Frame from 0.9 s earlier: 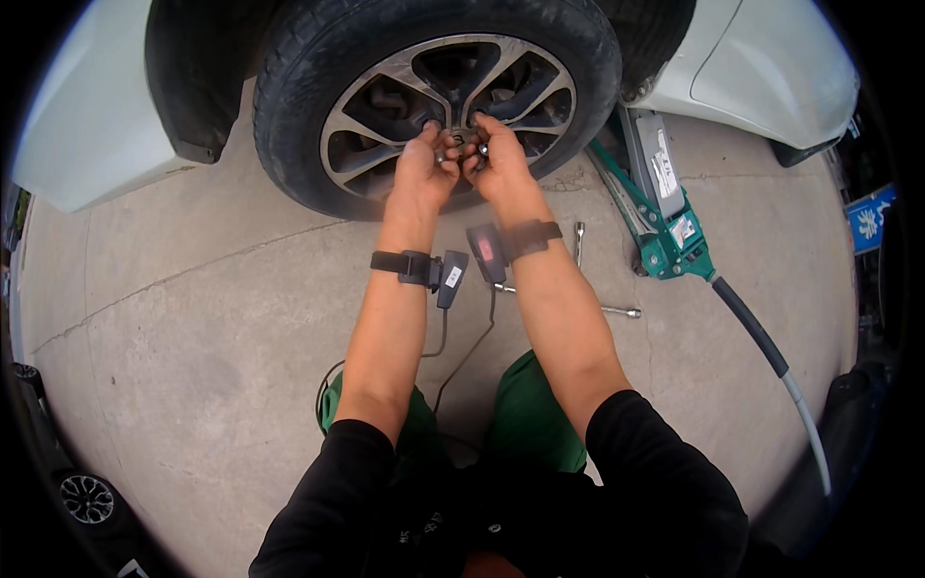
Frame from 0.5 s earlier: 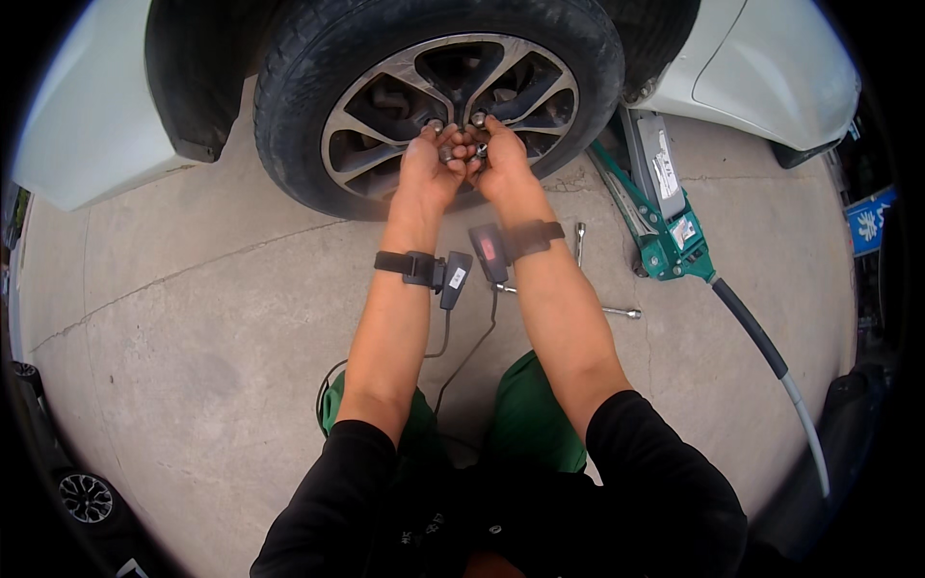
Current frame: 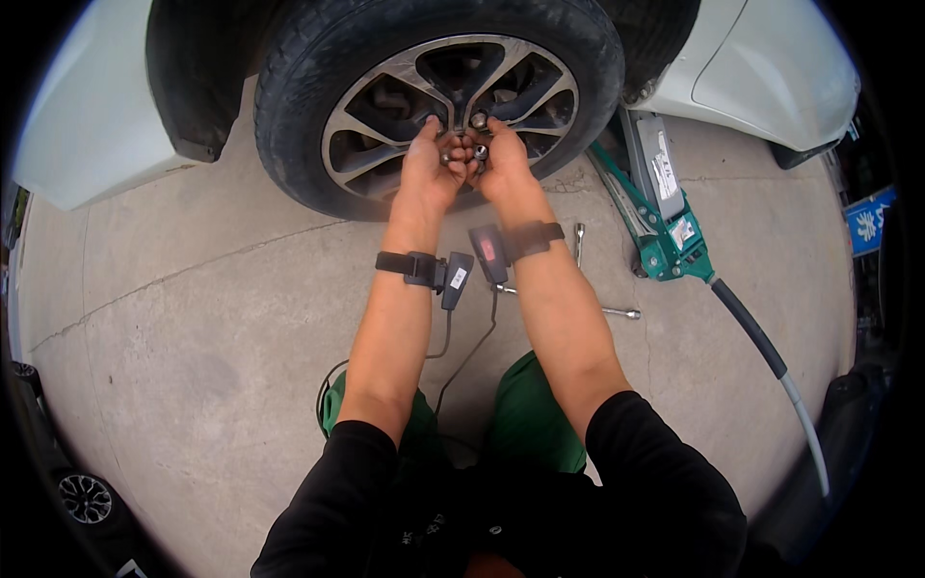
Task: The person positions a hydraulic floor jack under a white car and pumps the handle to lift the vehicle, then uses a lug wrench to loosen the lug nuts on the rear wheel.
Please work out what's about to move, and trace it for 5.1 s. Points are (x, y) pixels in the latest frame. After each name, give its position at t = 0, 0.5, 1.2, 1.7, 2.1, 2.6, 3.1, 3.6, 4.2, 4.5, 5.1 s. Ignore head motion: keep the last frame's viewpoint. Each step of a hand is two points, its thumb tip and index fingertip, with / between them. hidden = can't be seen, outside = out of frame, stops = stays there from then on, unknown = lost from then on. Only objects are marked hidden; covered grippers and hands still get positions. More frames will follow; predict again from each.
handful of chrome lug nuts: (480, 152) (481, 152) (481, 151) (484, 158) (455, 166) (440, 172) (444, 158) (444, 164) (439, 166) (445, 184) (604, 273)
chrome lug nut: (432, 121) (434, 126) (435, 126) (437, 127) (437, 127) (435, 127) (439, 128) (437, 127) (438, 146) hidden hidden
chrome lug nut: (445, 156) (442, 155) (444, 155) (448, 157) (392, 172) (396, 191) (399, 208) (407, 207) (407, 203) hidden hidden
left hand: (433, 123)/(456, 133) (426, 123)/(450, 133) (426, 122)/(452, 133) (427, 126)/(458, 133) (386, 146)/(394, 149) (372, 176)/(378, 178) (397, 182)/(403, 185) (405, 182)/(410, 186) (401, 173)/(409, 177) (439, 155)/(454, 155) (419, 155)/(433, 158)
right hand: (489, 117)/(478, 130) (489, 115)/(476, 130) (488, 115)/(473, 134) (481, 127)/(472, 138) (451, 121)/(440, 140) (438, 125)/(434, 142) (451, 127)/(441, 139) (453, 126)/(442, 133) (443, 134)/(437, 141) (451, 161)/(441, 165) (600, 256)/(601, 258)

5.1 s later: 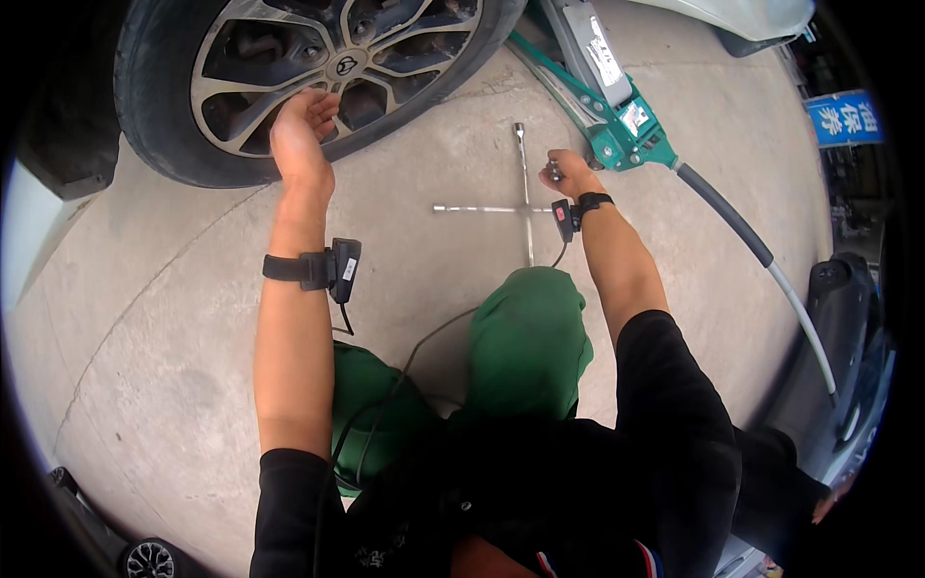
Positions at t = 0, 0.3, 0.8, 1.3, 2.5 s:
handful of chrome lug nuts: (555, 172) (542, 196) (534, 178) (534, 178) hidden
left hand: (306, 93)/(325, 91) (292, 104)/(307, 102) (310, 105)/(326, 106) (290, 114)/(304, 112) (210, 186)/(223, 176)
right hand: (548, 154)/(549, 156) (541, 199)/(543, 191) (565, 15)/outside unknown

